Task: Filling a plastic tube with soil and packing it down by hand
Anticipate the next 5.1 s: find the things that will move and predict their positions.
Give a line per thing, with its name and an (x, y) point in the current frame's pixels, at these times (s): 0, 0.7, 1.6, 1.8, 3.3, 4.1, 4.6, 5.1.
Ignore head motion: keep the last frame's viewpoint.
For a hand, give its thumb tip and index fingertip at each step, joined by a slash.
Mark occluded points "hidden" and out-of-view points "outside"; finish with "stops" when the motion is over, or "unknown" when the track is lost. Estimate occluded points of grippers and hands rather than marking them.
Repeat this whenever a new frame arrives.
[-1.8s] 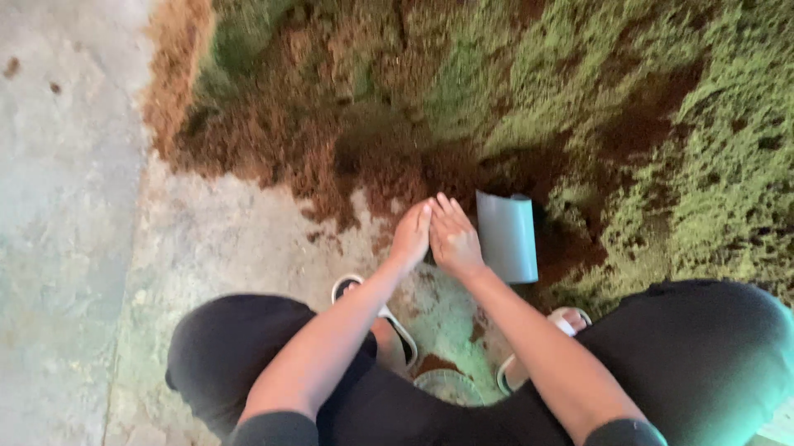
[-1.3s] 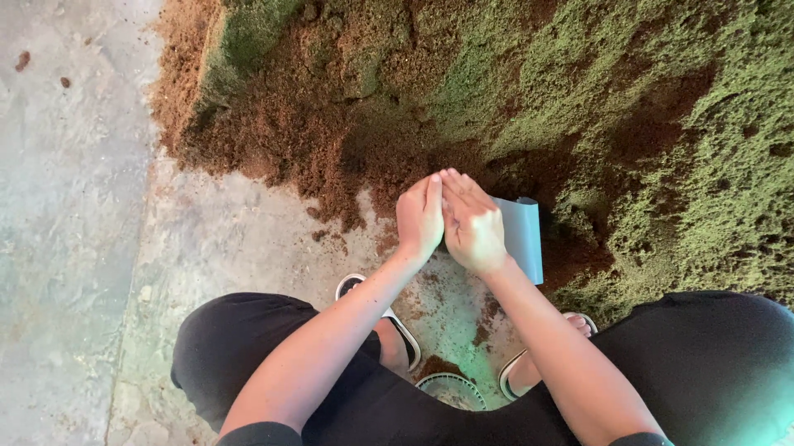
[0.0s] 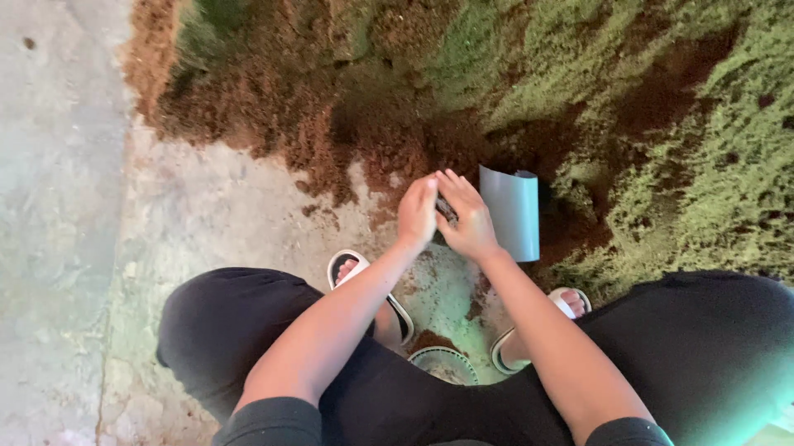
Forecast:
clear plastic bag of soil: (443, 216) (443, 216) (439, 219) (439, 220) (437, 223) (420, 216) (424, 213) (429, 210)
left hand: (429, 181)/(439, 178) (435, 178)/(436, 194) (425, 183)/(424, 185) (403, 234)/(427, 190) (440, 213)/(440, 216) (426, 173)/(420, 161) (424, 149)/(436, 144) (422, 151)/(437, 152)
right hand: (434, 210)/(434, 178) (447, 185)/(445, 193) (465, 181)/(449, 187) (477, 223)/(465, 178) (429, 209)/(438, 192) (419, 198)/(418, 190) (429, 172)/(426, 155) (431, 167)/(427, 153)

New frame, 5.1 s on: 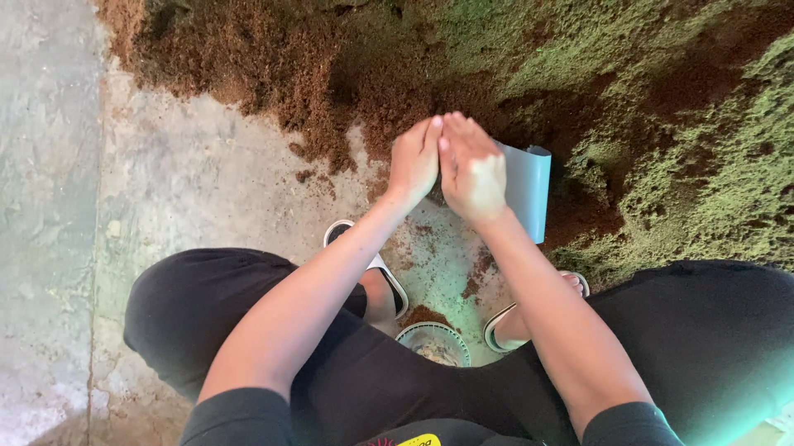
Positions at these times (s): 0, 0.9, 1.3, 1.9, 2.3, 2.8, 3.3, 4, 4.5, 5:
left hand: (435, 121)/(450, 124) (433, 120)/(447, 120) (424, 145)/(432, 142) (436, 143)/(429, 160) (439, 145)/(432, 157) (436, 139)/(429, 152) (449, 172)/(438, 163) (427, 174)/(425, 156) (400, 175)/(404, 136) (425, 194)/(431, 176)
right hand: (443, 141)/(440, 124) (441, 138)/(439, 121) (421, 173)/(433, 135) (447, 153)/(445, 161) (450, 157)/(453, 162) (452, 152)/(449, 164) (490, 166)/(485, 152) (451, 180)/(467, 193) (501, 184)/(502, 196) (423, 230)/(453, 147)

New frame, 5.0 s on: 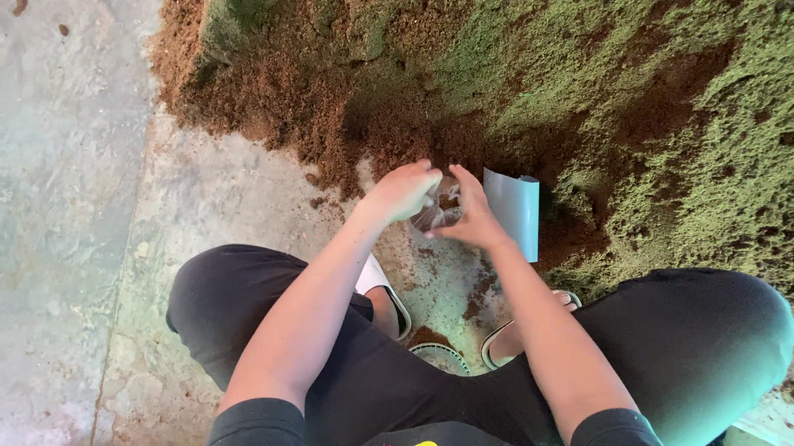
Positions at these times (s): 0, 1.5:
clear plastic bag of soil: (438, 211) (425, 199)
left hand: (426, 208)/(431, 193) (428, 152)/(424, 148)
right hand: (424, 241)/(450, 168) (430, 177)/(429, 161)

